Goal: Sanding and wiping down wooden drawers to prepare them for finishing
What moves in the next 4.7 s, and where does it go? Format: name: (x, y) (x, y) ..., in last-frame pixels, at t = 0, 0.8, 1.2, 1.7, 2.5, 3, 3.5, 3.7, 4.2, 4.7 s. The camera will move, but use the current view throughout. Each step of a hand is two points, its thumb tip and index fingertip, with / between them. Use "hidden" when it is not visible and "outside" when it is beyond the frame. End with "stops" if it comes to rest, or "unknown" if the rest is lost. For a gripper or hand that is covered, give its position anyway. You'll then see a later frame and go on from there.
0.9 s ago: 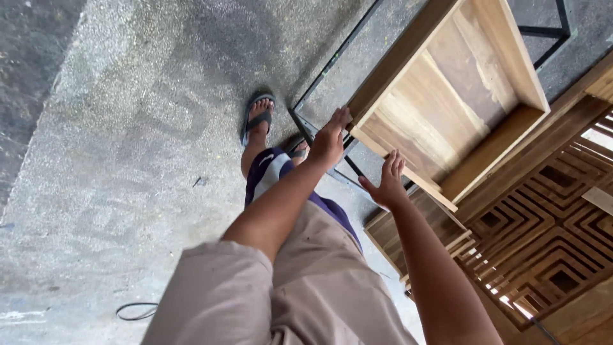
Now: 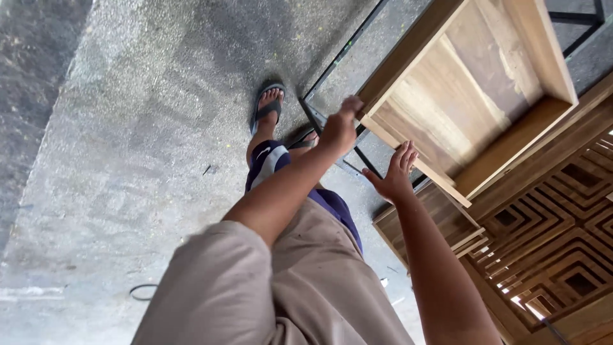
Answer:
brown sandpaper piece: (352, 104) (360, 112) (383, 193) (495, 241) (468, 208) (481, 216) (480, 208) (478, 206) (483, 204) (406, 252)
left hand: (348, 122)/(355, 99) (359, 138)/(363, 120) (383, 189)/(379, 184) (471, 217)/(469, 208) (440, 197)/(448, 177) (444, 198)/(449, 180) (447, 199)/(452, 181) (451, 200)/(451, 181) (447, 200)/(453, 182) (448, 211)/(458, 188)
right hand: (360, 172)/(405, 144) (362, 176)/(404, 146) (397, 200)/(394, 191) (532, 281)/(507, 249) (471, 209)/(471, 200) (487, 220)/(478, 209) (488, 211)/(477, 199) (481, 214)/(471, 204) (489, 209)/(480, 198) (417, 248)/(405, 248)

